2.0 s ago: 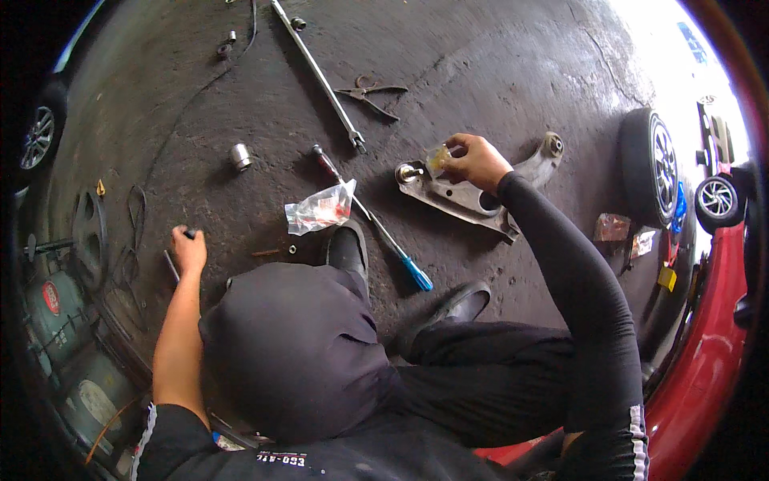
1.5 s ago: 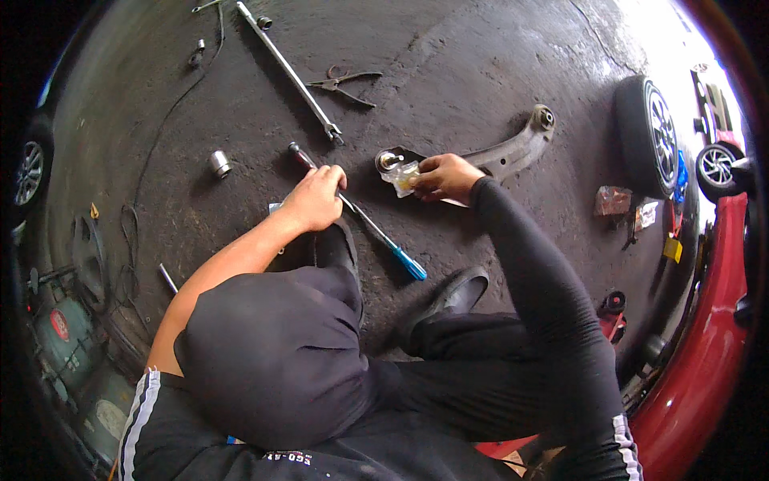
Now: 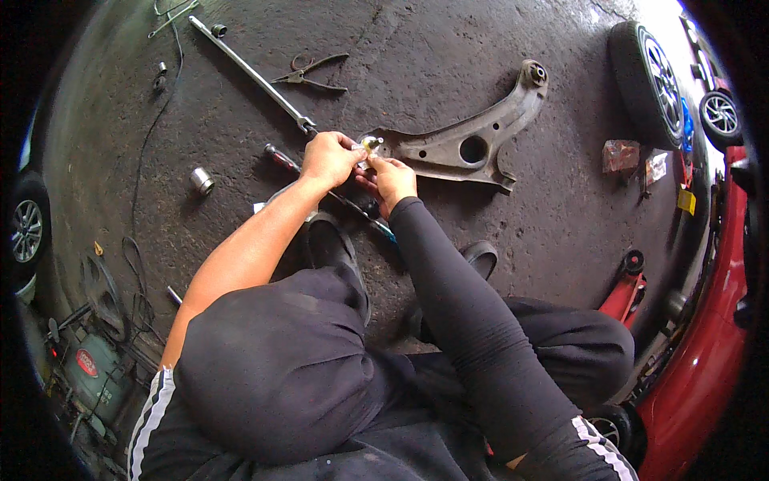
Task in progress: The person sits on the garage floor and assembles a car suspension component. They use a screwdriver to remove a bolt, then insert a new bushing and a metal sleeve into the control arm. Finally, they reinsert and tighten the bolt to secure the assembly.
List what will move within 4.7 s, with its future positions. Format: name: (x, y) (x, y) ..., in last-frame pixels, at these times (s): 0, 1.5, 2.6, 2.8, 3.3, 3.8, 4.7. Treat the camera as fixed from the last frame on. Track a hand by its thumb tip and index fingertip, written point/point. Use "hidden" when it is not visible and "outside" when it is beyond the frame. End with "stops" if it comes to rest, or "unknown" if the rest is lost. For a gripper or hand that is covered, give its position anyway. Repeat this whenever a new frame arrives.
small clear grease packet: (364, 154) (375, 159) (376, 157) (375, 157) (378, 157) (345, 166) (224, 223)
black rubber ball joint boot: (374, 210) (374, 210) (374, 210) (374, 210) (374, 210) (385, 201) (385, 190)
left hand: (364, 153)/(353, 153) (371, 158)/(365, 161) (369, 161)/(366, 162) (369, 158)/(368, 162) (374, 159)/(372, 164) (325, 165)/(329, 162) (230, 217)/(211, 209)
right hand: (373, 154)/(370, 158) (383, 154)/(388, 157) (381, 155)/(385, 158) (379, 154)/(383, 158) (383, 154)/(386, 156) (384, 198)/(387, 183) (366, 199)/(398, 149)

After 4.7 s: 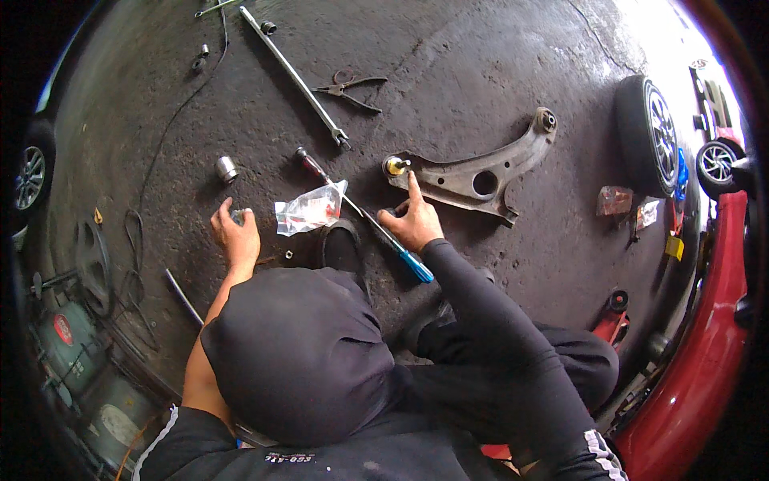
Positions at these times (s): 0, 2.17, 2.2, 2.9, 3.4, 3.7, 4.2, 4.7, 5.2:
black rubber ball joint boot: (400, 209) (394, 169) stops
red and black handled screwdriver: (316, 168) (316, 168) (316, 168) (316, 168) (316, 168) (316, 168) (316, 168) (316, 168) (305, 156)
left hand: (246, 211)/(227, 200) (385, 167)/(376, 168) (384, 169)/(375, 169) (392, 178)/(374, 180) (384, 179)/(374, 183) (380, 180)/(372, 183) (383, 180)/(372, 183) (384, 179)/(370, 183) (347, 164)/(347, 157)
right hand: (383, 215)/(417, 174) (404, 175)/(405, 159) (406, 175)/(405, 160) (408, 175)/(410, 178) (411, 176)/(409, 178) (410, 174)/(419, 173) (409, 174)/(417, 174) (412, 180)/(420, 178) (367, 250)/(378, 232)

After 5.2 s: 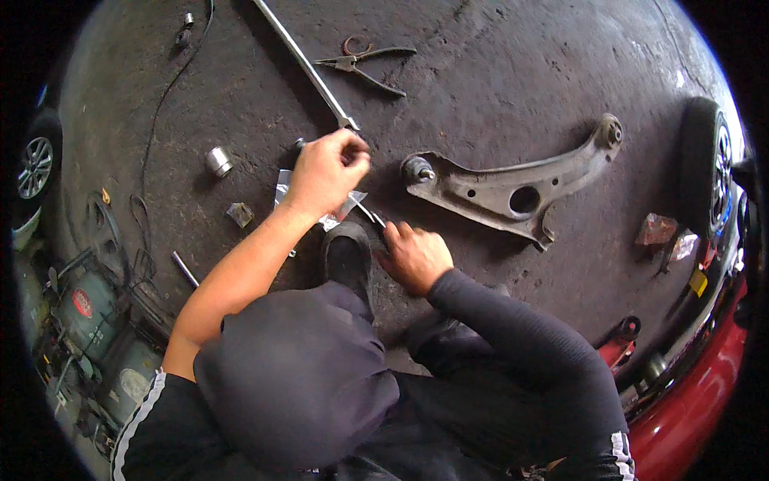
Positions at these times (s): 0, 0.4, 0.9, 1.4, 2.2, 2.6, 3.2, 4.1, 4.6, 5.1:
metal control arm: (514, 189) (514, 189) (480, 194) (485, 200) (474, 201) (465, 201) (519, 187) stops
red and black handled screwdriver: (306, 149) (307, 171) (454, 149) (446, 150) (438, 147) (436, 148) (440, 198) (431, 211) (418, 199) (444, 212)
left hand: (358, 158)/(359, 148) (291, 175)/(293, 160) (411, 186)/(409, 151) (415, 187)/(407, 167) (413, 183)/(408, 172) (411, 184)/(407, 174) (411, 182)/(407, 173) (408, 185)/(407, 170) (412, 190)/(419, 161) (410, 189)/(417, 158)
right hand: (377, 255)/(392, 234) (369, 225)/(386, 211) (467, 172)/(471, 150) (478, 167)/(471, 149) (463, 169)/(470, 159) (463, 175)/(468, 164) (457, 216)/(460, 199) (437, 237)/(443, 213) (428, 237)/(430, 213) (455, 245)/(454, 224)

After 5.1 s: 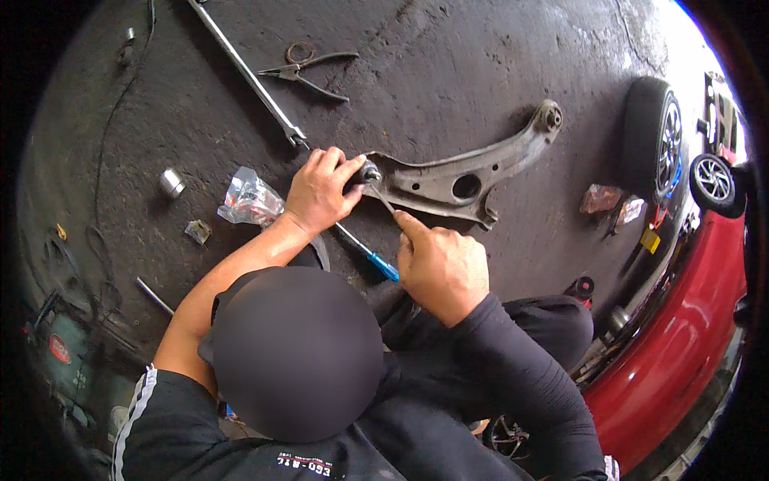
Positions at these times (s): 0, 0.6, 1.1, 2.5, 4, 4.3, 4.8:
metal control arm: (459, 178) (457, 174) (453, 173) (445, 161) (413, 180) stops
black rubber ball joint boot: (367, 172) (356, 168) (353, 168) (340, 154) (356, 159) stops
red and black handled screwdriver: (393, 212) (400, 215) (394, 215) (402, 172) (406, 146) (401, 141) (396, 143)
left hand: (357, 188)/(362, 158) (351, 183)/(354, 155) (348, 184)/(352, 154) (334, 169)/(341, 138) (348, 175)/(347, 149) stops
right hand: (406, 240)/(403, 219) (414, 224)/(403, 214) (408, 223)/(397, 214) (418, 185)/(405, 176) (428, 154)/(413, 142) (426, 145)/(409, 137) (420, 152)/(408, 145)

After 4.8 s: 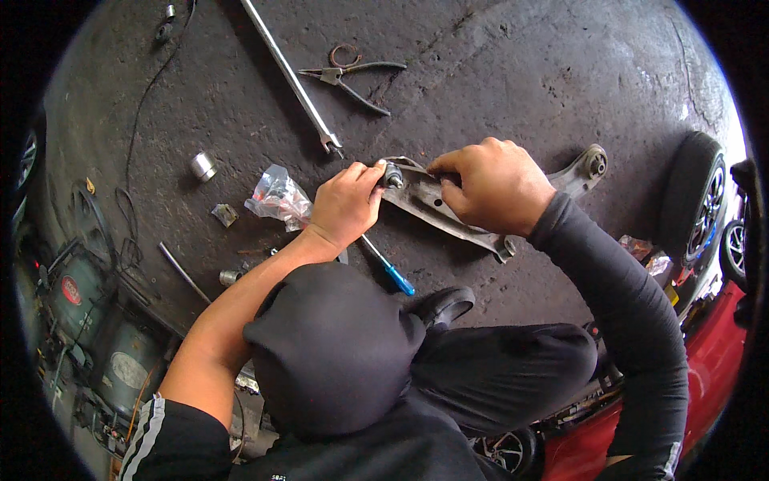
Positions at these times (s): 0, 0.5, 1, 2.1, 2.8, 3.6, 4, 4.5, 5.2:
metal control arm: (440, 207) (438, 206) (449, 216) (480, 193) (526, 196) (527, 200) (537, 197) (541, 198) (457, 207)
red and black handled screwdriver: (430, 172) (429, 175) (404, 174) (406, 193) (401, 192) (400, 194) (399, 193) (398, 191) (441, 200)
left hand: (379, 192)/(383, 165) (380, 186)/(382, 158) (384, 186)/(379, 168) (386, 190)/(384, 169) (387, 192)/(385, 169) (386, 189)/(375, 171) (386, 186)/(378, 184) (387, 190)/(378, 186) (382, 170)/(373, 170)
right hand: (452, 189)/(442, 175) (451, 195)/(442, 178) (436, 189)/(441, 180) (423, 238)/(417, 203) (413, 221)/(419, 211) (417, 225)/(424, 214) (419, 226)/(421, 208) (419, 225)/(423, 211) (452, 214)/(450, 190)

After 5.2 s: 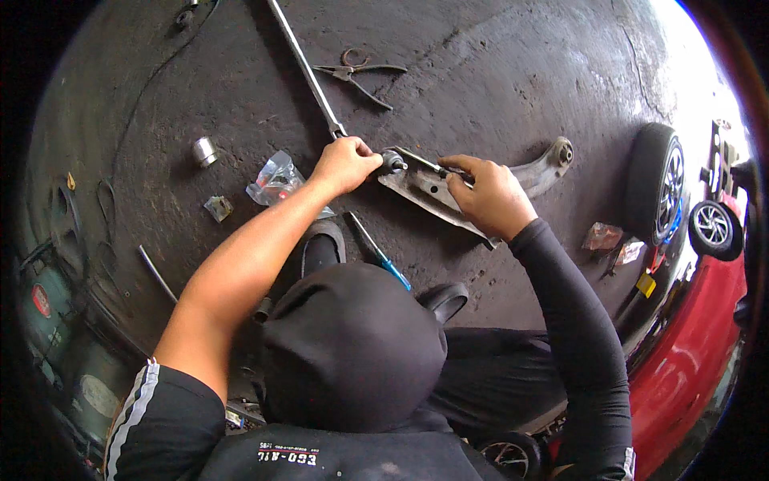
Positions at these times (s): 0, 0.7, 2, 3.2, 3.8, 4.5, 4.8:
metal control arm: (447, 192) (492, 189) (464, 181) (443, 182) (439, 182) (438, 177) (438, 175)
red and black handled screwdriver: (442, 171) (431, 157) (492, 154) (442, 150) (437, 145) (425, 142) (421, 136)
left hand: (379, 159)/(367, 162) (377, 152)/(362, 155) (379, 151)/(367, 155) (401, 170)/(370, 155) (395, 178)/(368, 156) (399, 177)/(374, 156) (403, 176)/(377, 156)
right hand: (454, 179)/(448, 164) (432, 172)/(450, 165) (491, 166)/(503, 156) (461, 151)/(441, 149) (456, 144)/(437, 144) (452, 151)/(423, 141) (444, 143)/(422, 138)

